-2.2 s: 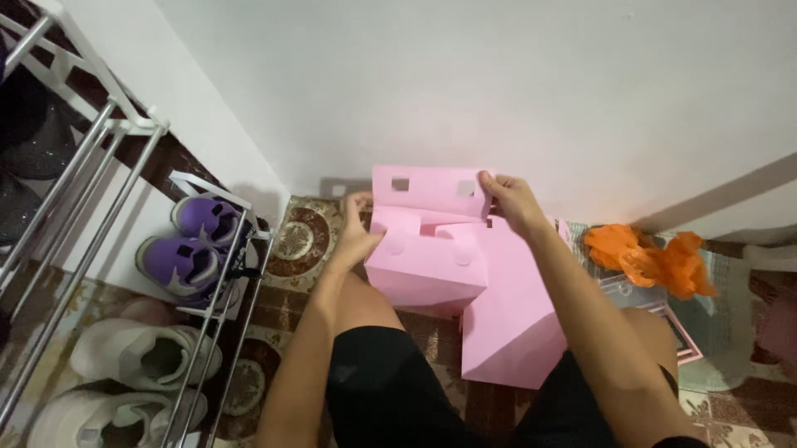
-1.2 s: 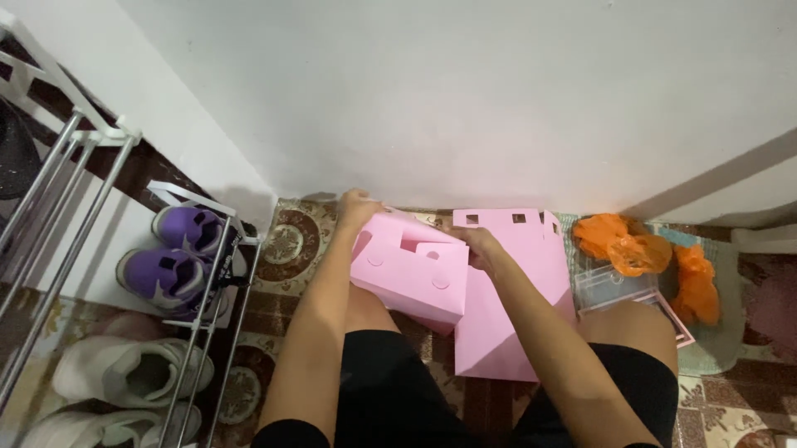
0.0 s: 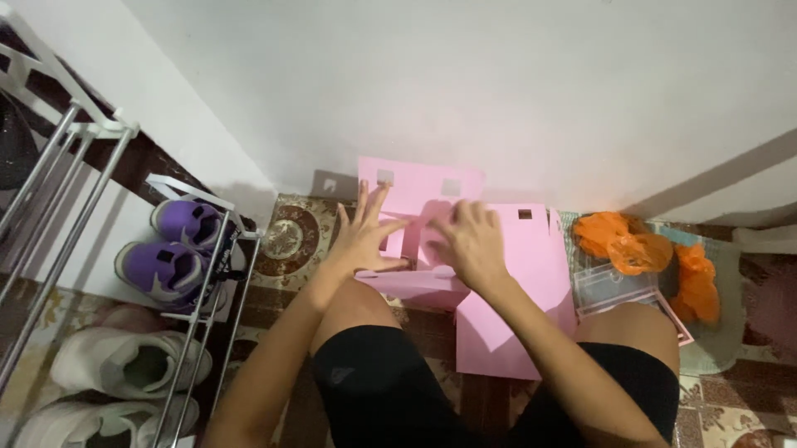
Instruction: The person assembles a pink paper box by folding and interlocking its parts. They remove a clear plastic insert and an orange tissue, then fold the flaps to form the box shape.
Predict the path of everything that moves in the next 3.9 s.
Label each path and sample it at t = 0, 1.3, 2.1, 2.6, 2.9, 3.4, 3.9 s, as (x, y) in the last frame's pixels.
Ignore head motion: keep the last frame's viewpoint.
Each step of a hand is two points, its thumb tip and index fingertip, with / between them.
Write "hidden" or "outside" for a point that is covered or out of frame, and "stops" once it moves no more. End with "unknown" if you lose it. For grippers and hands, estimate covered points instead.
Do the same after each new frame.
pink foldable box: (417, 234) (412, 254) (399, 245) (403, 243) stops
left hand: (399, 273)/(412, 214) (374, 235)/(364, 223) (346, 273)/(344, 245) (358, 269)/(372, 256) (366, 269)/(373, 256) (352, 269)/(369, 258) (367, 280)/(298, 226)
right hand: (435, 251)/(434, 224) (463, 260)/(469, 246) (452, 292)/(449, 287) (445, 285)/(434, 288) (449, 293)/(444, 285) (429, 284)/(438, 277) (521, 272)/(549, 233)

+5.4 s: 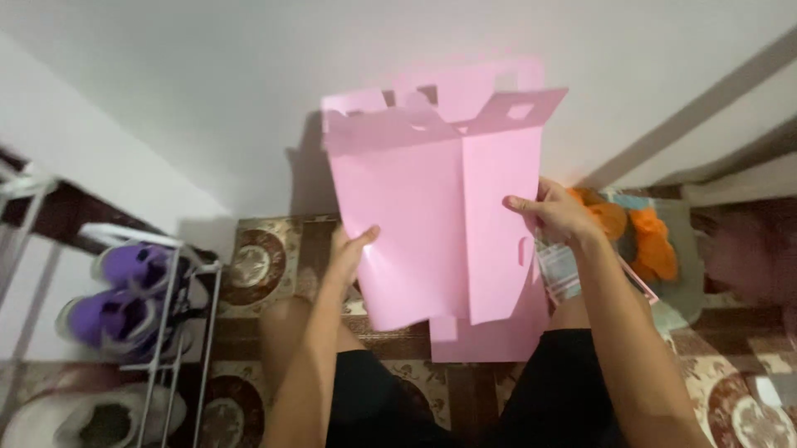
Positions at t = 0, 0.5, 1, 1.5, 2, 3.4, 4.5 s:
pink foldable box: (438, 212) (471, 272) (452, 280) (455, 280) (452, 278) (474, 252) (493, 223)
left hand: (378, 226)/(373, 215) (428, 270)/(424, 276) (418, 289)/(402, 289) (420, 289)/(402, 287) (408, 280)/(399, 273) (427, 254)/(428, 251) (475, 256)/(477, 264)
right hand: (507, 201)/(505, 181) (512, 248)/(517, 249) (489, 251)/(510, 244) (470, 281)/(512, 245) (486, 278)/(485, 282) (518, 248)/(511, 240) (496, 246)/(498, 244)

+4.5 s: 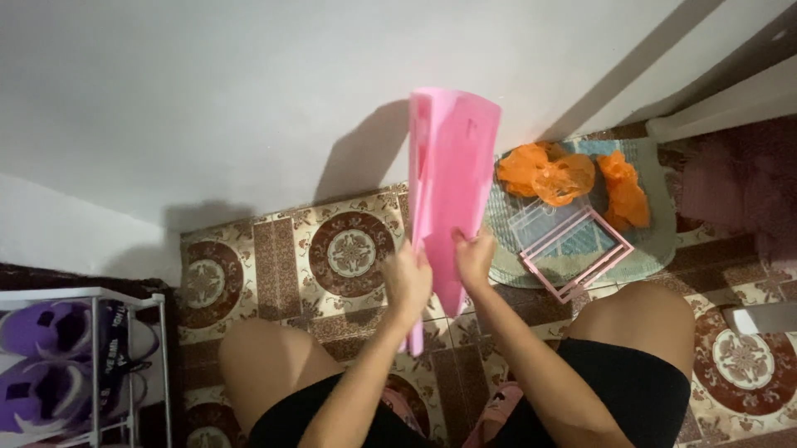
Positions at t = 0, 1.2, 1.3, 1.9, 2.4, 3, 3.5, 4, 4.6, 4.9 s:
pink foldable box: (448, 205) (441, 197) (456, 200) (546, 276) (688, 430) outside outside outside outside outside
left hand: (427, 252)/(430, 261) (346, 228)/(339, 187) (350, 228)/(349, 192) (442, 254)/(420, 239) (594, 359)/(574, 338) outside outside outside outside/(778, 289) outside/(784, 281)
right hand: (455, 228)/(457, 225) (536, 227)/(537, 190) (557, 230)/(570, 184) (644, 331)/(646, 312) outside outside outside outside outside outside

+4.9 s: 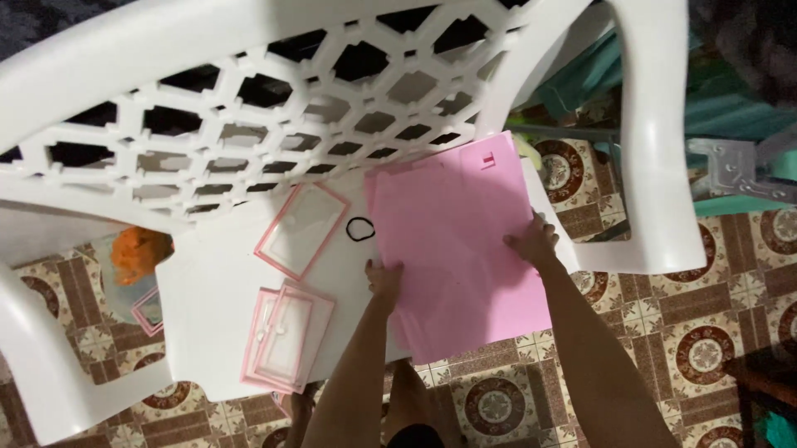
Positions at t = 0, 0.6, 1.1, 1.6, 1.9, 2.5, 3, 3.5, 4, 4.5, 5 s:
pink foldable box: (458, 249) (443, 263) (448, 251) (449, 241) (378, 280) (87, 337) outside outside outside outside outside
left hand: (399, 263)/(370, 262) (384, 270)/(365, 260) (344, 264)/(344, 253) (342, 265)/(331, 258) (293, 310)/(296, 279) outside outside outside outside outside outside
right hand: (505, 238)/(542, 215) (486, 274)/(489, 272) (488, 259)/(499, 251) (480, 262)/(491, 250) (444, 293)/(453, 269) (185, 302)/(200, 269) outside outside outside outside outside

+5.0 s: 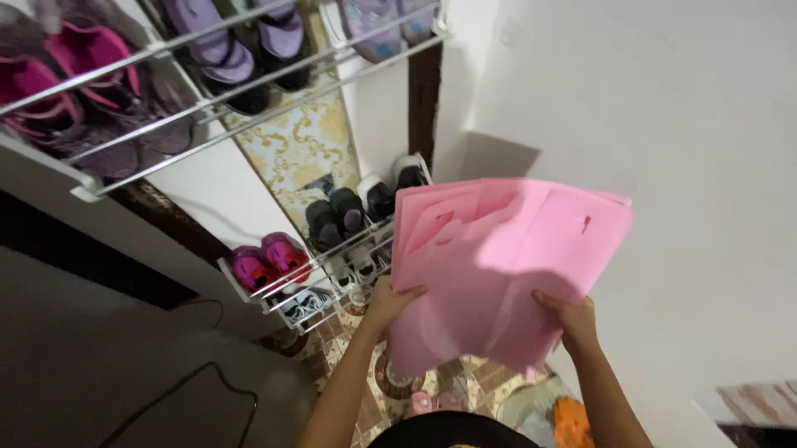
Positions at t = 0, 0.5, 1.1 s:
pink foldable box: (496, 271) (520, 259) (525, 253)
left hand: (425, 288)/(422, 284) (450, 292)/(439, 304) (480, 280)/(471, 280)
right hand: (537, 294)/(545, 286) (547, 287)/(559, 283) (539, 285)/(556, 270)

